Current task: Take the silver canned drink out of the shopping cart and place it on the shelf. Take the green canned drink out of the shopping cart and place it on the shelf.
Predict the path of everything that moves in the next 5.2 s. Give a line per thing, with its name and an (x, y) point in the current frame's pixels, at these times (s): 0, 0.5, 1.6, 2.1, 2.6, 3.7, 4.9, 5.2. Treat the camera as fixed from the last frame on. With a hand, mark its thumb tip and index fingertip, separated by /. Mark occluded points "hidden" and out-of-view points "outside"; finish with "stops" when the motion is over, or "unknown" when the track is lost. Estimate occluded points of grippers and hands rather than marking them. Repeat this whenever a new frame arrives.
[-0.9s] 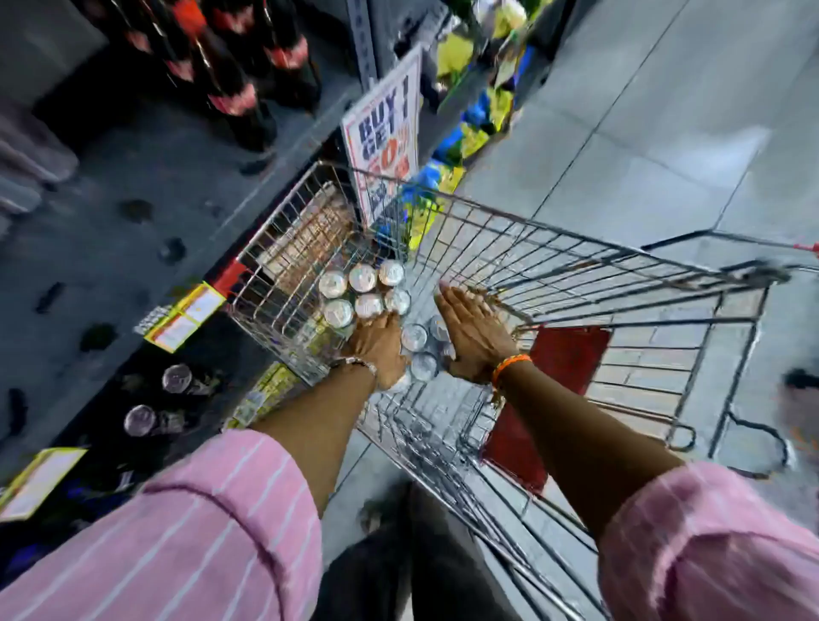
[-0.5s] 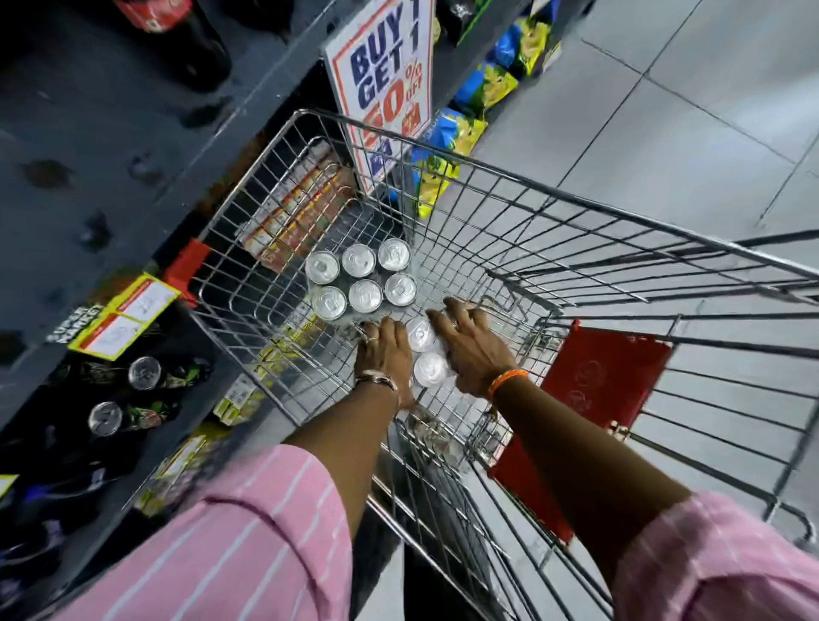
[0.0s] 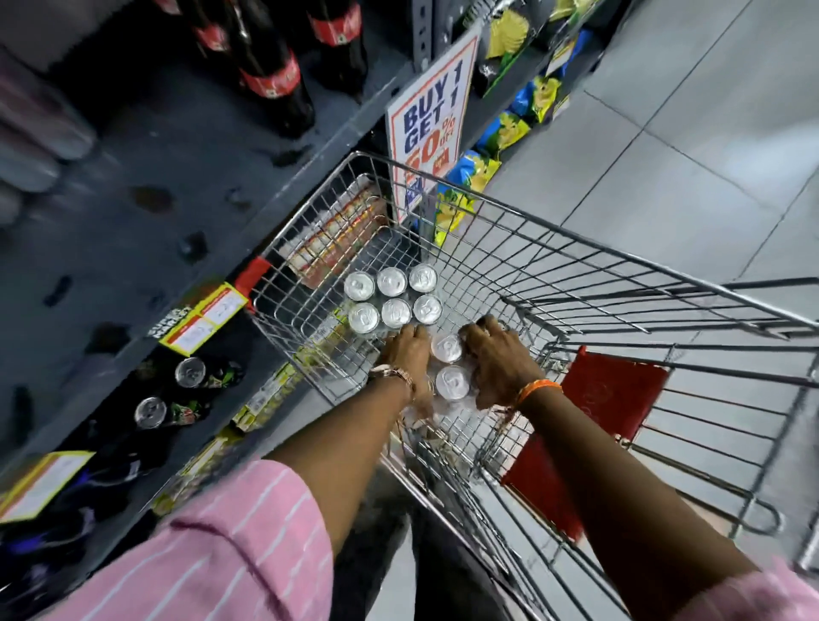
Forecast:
six-pack of silver cans: (448, 370) (340, 295) (38, 221) (58, 215) stops
six-pack of green cans: (393, 301) (393, 301) (393, 301) (393, 301) (395, 299) outside outside outside
left hand: (440, 404)/(420, 331) (303, 383)/(267, 240) outside (357, 307)/(327, 250) (393, 285)/(371, 268) outside outside outside
right hand: (475, 401)/(464, 333) (409, 345)/(362, 223) (86, 239)/outside (414, 300)/(413, 229) (420, 328)/(405, 266) outside outside outside

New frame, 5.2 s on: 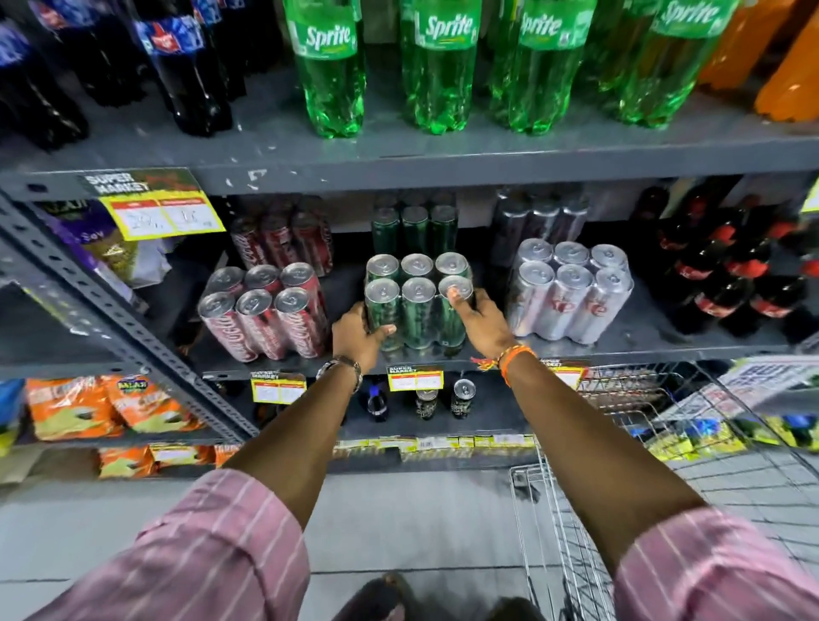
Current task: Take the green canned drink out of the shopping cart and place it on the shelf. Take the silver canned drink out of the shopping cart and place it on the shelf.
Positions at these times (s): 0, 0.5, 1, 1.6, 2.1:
left hand: (395, 329)/(372, 315) (396, 331)/(369, 319) (480, 316)/(476, 287) (537, 315)/(524, 305) (543, 317)/(528, 310)
right hand: (450, 290)/(462, 291) (447, 291)/(462, 296) (632, 300)/(623, 300) (623, 281)/(616, 293) (631, 277)/(610, 288)

